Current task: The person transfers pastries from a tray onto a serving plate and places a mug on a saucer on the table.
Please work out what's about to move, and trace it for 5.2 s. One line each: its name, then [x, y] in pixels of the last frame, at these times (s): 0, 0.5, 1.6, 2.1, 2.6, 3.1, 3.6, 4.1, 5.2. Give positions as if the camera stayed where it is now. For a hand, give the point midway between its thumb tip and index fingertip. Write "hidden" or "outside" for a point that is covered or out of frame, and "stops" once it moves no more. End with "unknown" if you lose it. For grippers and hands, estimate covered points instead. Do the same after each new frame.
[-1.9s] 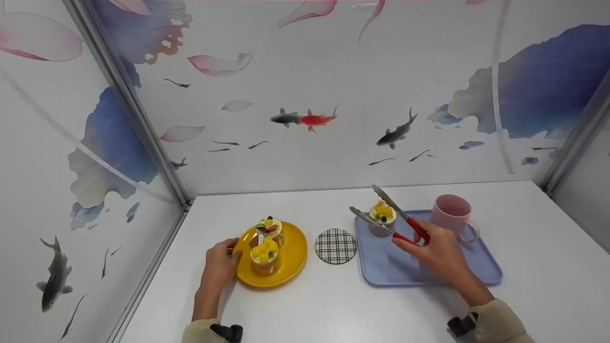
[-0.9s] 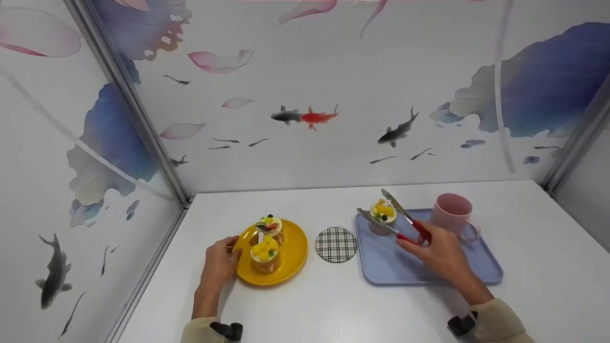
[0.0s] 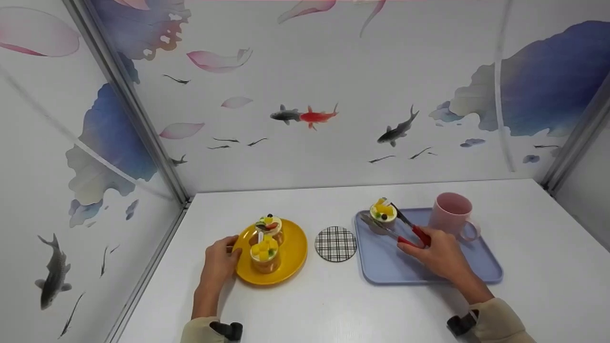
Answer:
metal tongs with red handles: [402, 229] [403, 230] [401, 230] [397, 231] [390, 233] [380, 237] [375, 239] [369, 241] [349, 248]
cup pastry with yellow fruit and a dark berry: [383, 215] [383, 216] [380, 215] [376, 216] [366, 217] [354, 222] [348, 224] [342, 226] [321, 233]
right hand: [409, 244] [409, 243] [408, 244] [404, 244] [397, 242] [387, 247] [381, 247] [374, 249] [355, 254]

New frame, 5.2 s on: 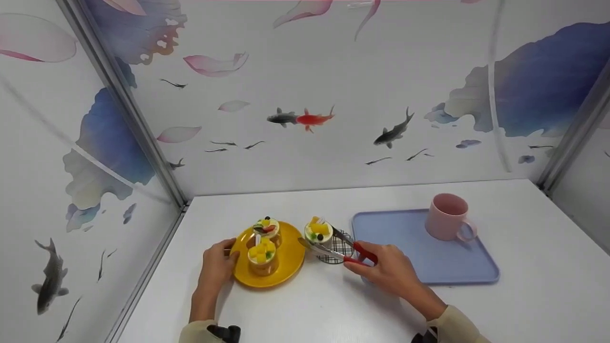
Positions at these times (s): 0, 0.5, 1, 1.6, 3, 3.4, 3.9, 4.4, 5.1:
metal tongs with red handles: [346, 250] [338, 251] [332, 253] [326, 253] [326, 260] [329, 260] [334, 260] [343, 255] [369, 257]
cup pastry with yellow fruit and a dark berry: [318, 235] [311, 238] [304, 239] [297, 239] [286, 243] stops
right hand: [352, 256] [345, 256] [338, 257] [332, 258] [334, 265] [337, 266] [340, 267] [349, 260] [374, 261]

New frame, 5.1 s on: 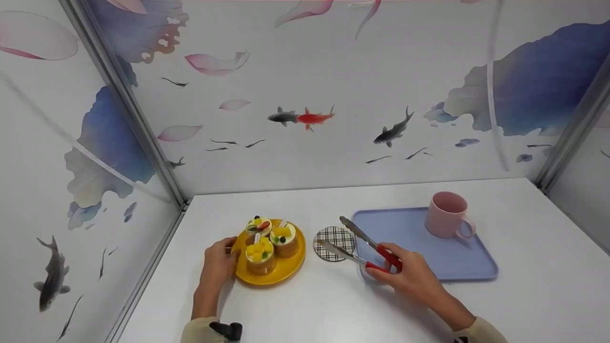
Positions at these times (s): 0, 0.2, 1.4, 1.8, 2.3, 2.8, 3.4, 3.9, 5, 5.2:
metal tongs with red handles: [369, 254] [374, 255] [413, 259] [423, 260] [444, 270] [456, 276] [464, 288] stops
left hand: [243, 244] [243, 244] [243, 244] [243, 244] [243, 245] [243, 244] [243, 244] [244, 244] [255, 222] [275, 224]
right hand: [374, 259] [380, 259] [418, 263] [428, 264] [450, 273] [465, 283] [472, 301] [473, 306] [485, 229] [481, 223]

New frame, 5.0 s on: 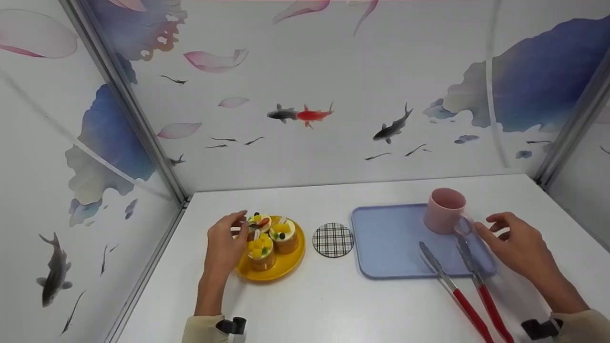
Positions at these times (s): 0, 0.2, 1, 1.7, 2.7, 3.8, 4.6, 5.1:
pink mug: [444, 211] [444, 211] [444, 211] [444, 210] [443, 209] [430, 202] [391, 213] [374, 210]
left hand: [255, 219] [274, 221] [331, 231] [332, 247] stops
right hand: [483, 225] [479, 219] [466, 217] [464, 220] [465, 220] [453, 216] [413, 226] [395, 223]

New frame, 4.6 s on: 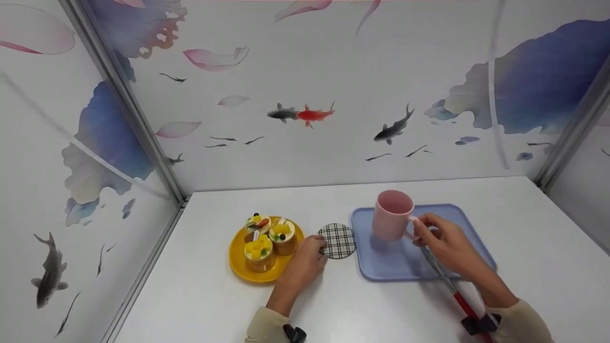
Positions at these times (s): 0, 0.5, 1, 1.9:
pink mug: [392, 214] [375, 212] [363, 218] [342, 223]
right hand: [414, 228] [396, 224] [381, 229] [359, 236]

